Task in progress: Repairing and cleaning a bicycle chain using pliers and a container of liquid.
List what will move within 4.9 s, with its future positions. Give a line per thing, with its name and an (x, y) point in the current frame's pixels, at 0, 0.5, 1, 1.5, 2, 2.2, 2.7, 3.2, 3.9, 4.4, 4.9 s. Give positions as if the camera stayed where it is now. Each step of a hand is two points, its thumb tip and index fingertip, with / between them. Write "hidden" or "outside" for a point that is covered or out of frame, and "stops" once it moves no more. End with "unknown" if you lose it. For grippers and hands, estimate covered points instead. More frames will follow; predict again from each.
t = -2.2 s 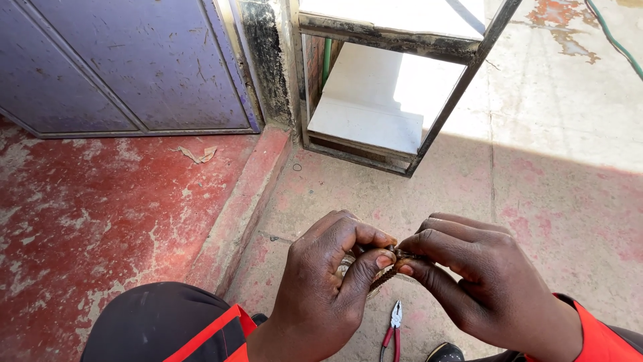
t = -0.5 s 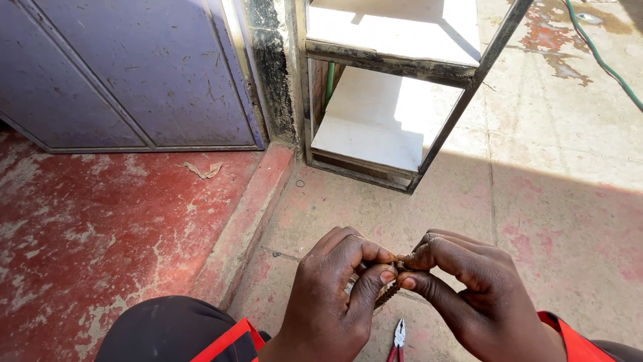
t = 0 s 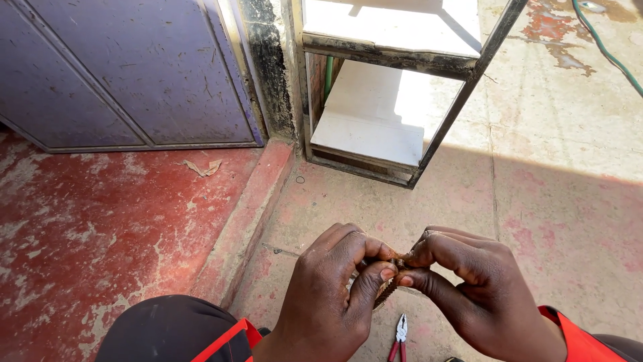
rusty bicycle chain: (391, 287) (389, 287) (410, 276) (409, 289) (402, 283) (400, 286) (392, 295) (413, 278) (407, 280) (401, 288) (393, 282)
left hand: (385, 264)/(388, 263) (386, 267)/(390, 266) (401, 280)/(403, 273) (383, 264)/(387, 262) (384, 263)/(383, 265) (386, 265)/(386, 266) (396, 275)/(383, 271) (403, 279)/(401, 272) (375, 256)/(376, 259) (375, 260)/(377, 262) (385, 261)/(385, 261)
right hand: (399, 276)/(417, 284) (395, 279)/(409, 283) (417, 268)/(428, 277) (413, 272)/(426, 280) (409, 268)/(418, 276) (406, 271)/(414, 279) (401, 280)/(399, 278) (420, 264)/(421, 267) (411, 263)/(405, 257) (403, 270)/(396, 269) (402, 267)/(399, 261)

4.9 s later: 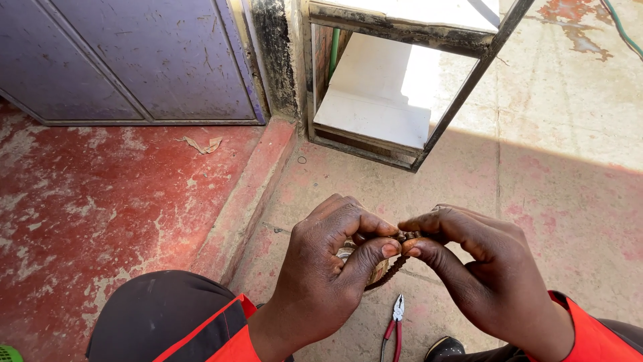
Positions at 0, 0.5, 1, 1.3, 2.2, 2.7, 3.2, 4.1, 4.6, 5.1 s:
rusty bicycle chain: (399, 262) (400, 264) (405, 260) (402, 270) (416, 263) (404, 266) (407, 270) (418, 270) (422, 276) (419, 266)
left hand: (391, 240)/(391, 240) (390, 241)/(392, 240) (384, 238)/(386, 241) (396, 243)/(398, 243) (380, 229)/(383, 231) (387, 236)/(388, 238) (383, 238)/(388, 242) (371, 231)/(372, 236) (389, 242)/(390, 246) (374, 231)/(376, 233)
right hand: (409, 247)/(405, 241) (414, 250)/(410, 244) (417, 244)/(412, 242) (416, 256)/(411, 247) (417, 243)/(414, 242) (409, 251)/(399, 235) (412, 247)/(407, 251) (417, 242)/(416, 250) (419, 245)/(417, 257) (422, 236)/(421, 245)

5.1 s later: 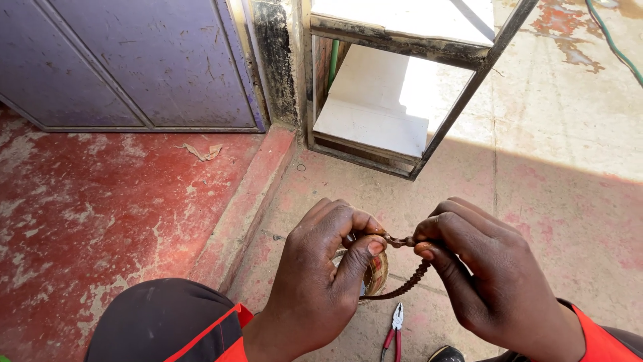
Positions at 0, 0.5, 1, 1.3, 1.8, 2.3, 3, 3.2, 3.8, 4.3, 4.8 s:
rusty bicycle chain: (420, 271) (417, 272) (408, 271) (412, 268) (407, 276) (406, 271) (406, 269) (407, 271) (406, 262) stops
left hand: (376, 237)/(378, 239) (387, 248)/(387, 249) (390, 250)/(387, 254) (378, 239)/(379, 244) (386, 247)/(386, 252) (388, 252)/(390, 255) (382, 241)/(382, 246) (389, 248)/(388, 250) (379, 237)/(379, 238) (381, 237)/(380, 240) (388, 246)/(387, 249)

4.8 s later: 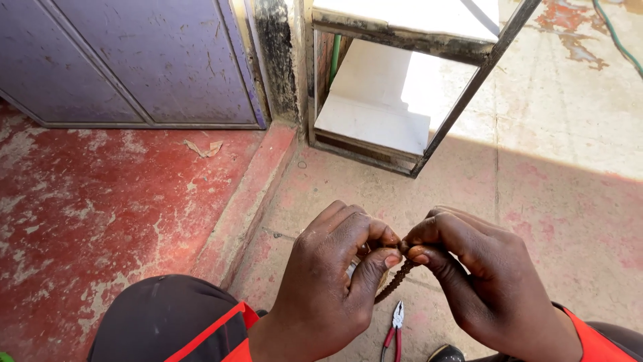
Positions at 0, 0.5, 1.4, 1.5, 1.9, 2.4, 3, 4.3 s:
left hand: (391, 250)/(390, 253) (388, 246)/(386, 251) (385, 237)/(384, 240) (390, 237)/(387, 242) (381, 236)/(378, 239) (390, 243)/(386, 246) (382, 236)/(381, 237) (381, 238)/(378, 241)
right hand: (417, 251)/(414, 261) (414, 257)/(414, 263) (426, 247)/(422, 251) (423, 248)/(419, 253) (424, 245)/(422, 249) (414, 247)/(414, 254) (421, 246)/(421, 250) (421, 248)/(421, 253)

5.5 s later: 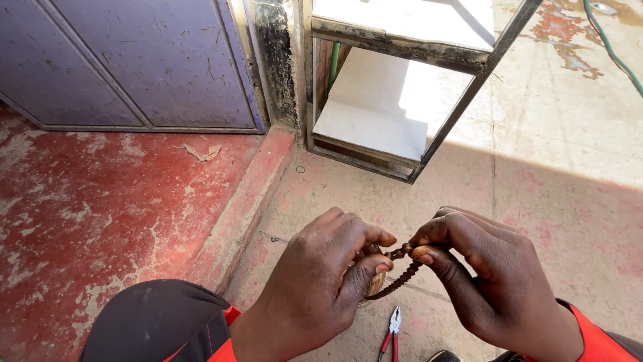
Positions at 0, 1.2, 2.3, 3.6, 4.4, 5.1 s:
rusty bicycle chain: (411, 269) (407, 282) (406, 270) (406, 265) (399, 275) (397, 279)
left hand: (384, 256)/(389, 253) (389, 264)/(382, 272) (380, 257)/(381, 257) (384, 252)/(380, 256) (392, 261)/(386, 270) (388, 260)/(385, 269)
right hand: (421, 249)/(419, 257) (417, 260)/(417, 270) (422, 249)/(407, 250) (416, 250)/(416, 254) (411, 263)/(403, 264) (406, 259)/(399, 265)

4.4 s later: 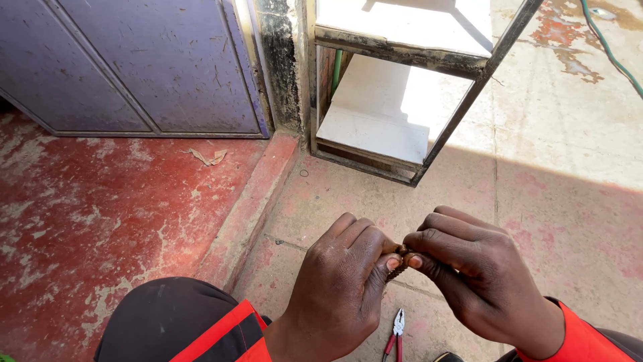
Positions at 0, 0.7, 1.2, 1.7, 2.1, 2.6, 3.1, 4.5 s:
rusty bicycle chain: (399, 268) (397, 272) (392, 270) (398, 269) (396, 268) (402, 260) (408, 275) (415, 271)
left hand: (393, 255)/(387, 264) (389, 253)/(386, 262) (386, 251)/(382, 261) (390, 248)/(387, 256) (385, 248)/(382, 258) (380, 248)/(381, 255) (393, 276)/(393, 268) (403, 272)/(399, 275)
right hand: (411, 256)/(403, 258) (406, 253)/(400, 259) (403, 253)/(398, 257) (408, 251)/(403, 255) (409, 251)/(403, 257) (417, 245)/(411, 248) (430, 285)/(421, 264) (432, 274)/(422, 257)

